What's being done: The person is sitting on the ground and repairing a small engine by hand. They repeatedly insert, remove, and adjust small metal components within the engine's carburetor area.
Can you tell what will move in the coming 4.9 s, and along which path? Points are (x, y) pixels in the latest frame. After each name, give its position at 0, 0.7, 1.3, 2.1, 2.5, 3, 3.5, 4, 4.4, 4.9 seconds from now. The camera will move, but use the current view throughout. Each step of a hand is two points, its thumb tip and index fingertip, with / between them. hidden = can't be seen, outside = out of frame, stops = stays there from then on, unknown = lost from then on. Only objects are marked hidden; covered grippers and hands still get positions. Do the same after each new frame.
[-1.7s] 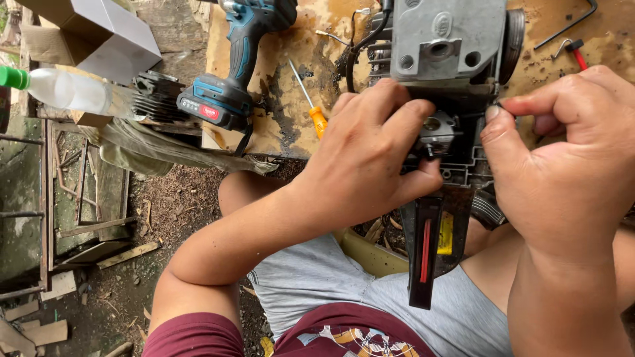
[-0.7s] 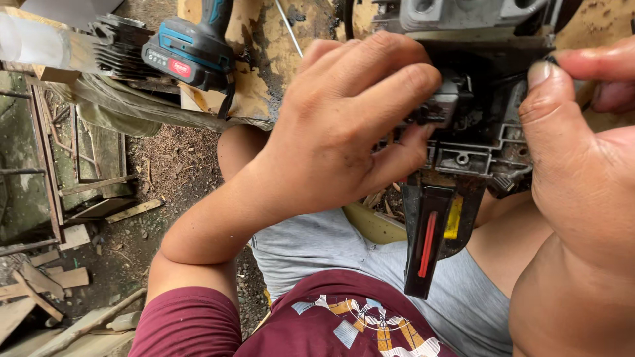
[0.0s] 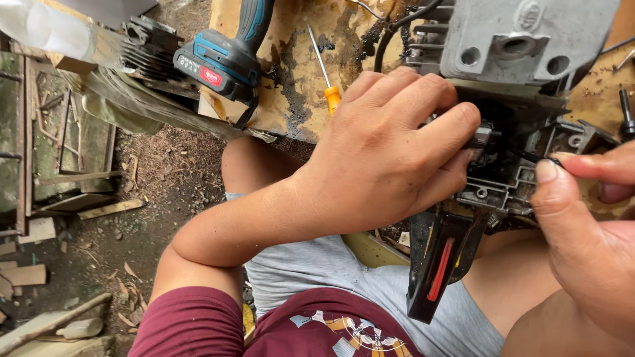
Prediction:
small metal carburetor: (478, 137) (472, 146) (482, 141) (483, 144) (475, 151) (484, 180) (464, 188) hidden hidden hidden
thin black fuel hose: (541, 159) (571, 159) (554, 149) (555, 154) (546, 168) (581, 179) (577, 163) (575, 158) (574, 154) (529, 172)
left hand: (465, 159)/(466, 124) (454, 162)/(462, 125) (456, 173)/(475, 118) (452, 170)/(476, 119) (452, 178)/(465, 131) (448, 193)/(467, 149) (457, 194)/(457, 154) (495, 199)/(473, 163) (472, 194)/(458, 155) (460, 190)/(454, 156)
right hand: (550, 190)/(571, 191) (590, 186)/(597, 187) (561, 172)/(584, 171) (559, 171)/(588, 168) (567, 185)/(586, 184) (581, 198)/(554, 190) (594, 189)/(587, 173) (598, 183)/(586, 166) (587, 193)/(586, 172) (538, 201)/(551, 191)

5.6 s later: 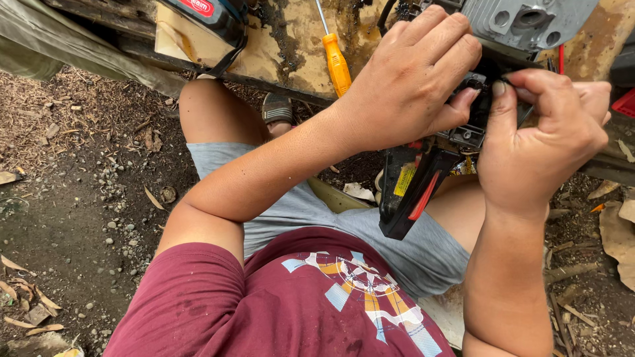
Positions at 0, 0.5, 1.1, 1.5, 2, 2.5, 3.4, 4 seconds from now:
small metal carburetor: (473, 83) (468, 83) (475, 79) (469, 86) (472, 90) (475, 68) (473, 67) (469, 71)
thin black fuel hose: (501, 79) (488, 85) (486, 109) (494, 95) (500, 89) (497, 90) (481, 87) (481, 85)
left hand: (468, 97)/(468, 60) (465, 97)/(470, 48) (462, 93)/(478, 54) (457, 100)/(478, 62) (457, 97)/(479, 65) (460, 91)/(479, 49) (459, 85)/(478, 37) (466, 80)/(476, 29)
right hand: (507, 106)/(509, 95) (496, 110)/(497, 96) (482, 117)/(491, 104) (497, 105)/(497, 93) (503, 90)/(512, 80) (494, 91)/(500, 86) (484, 97)/(488, 94) (484, 96)/(487, 92)

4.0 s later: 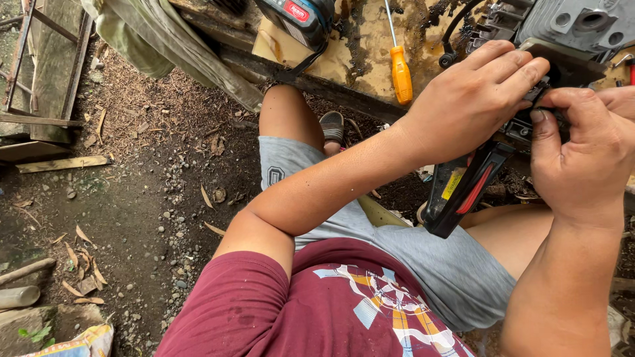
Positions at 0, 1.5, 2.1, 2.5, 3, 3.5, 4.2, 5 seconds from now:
small metal carburetor: (533, 93) (533, 88) (532, 90) (533, 97) (531, 97) (540, 81) hidden hidden
thin black fuel hose: (542, 109) (555, 128) (555, 127) (545, 134) (562, 138) (572, 117) (545, 131) hidden
left hand: (529, 102)/(542, 56) (526, 108)/(548, 63) (510, 115)/(548, 65) (513, 117)/(547, 70) (509, 118)/(550, 64) (517, 115)/(550, 83) (577, 87)/(600, 72) (569, 155)/(574, 142)
right hand: (544, 120)/(548, 115) (549, 130)/(560, 127) (549, 129)/(557, 126) (539, 143)/(549, 137) (556, 139)/(562, 139) (571, 128)/(577, 127) (546, 133)/(560, 131) (536, 171)/(550, 155)

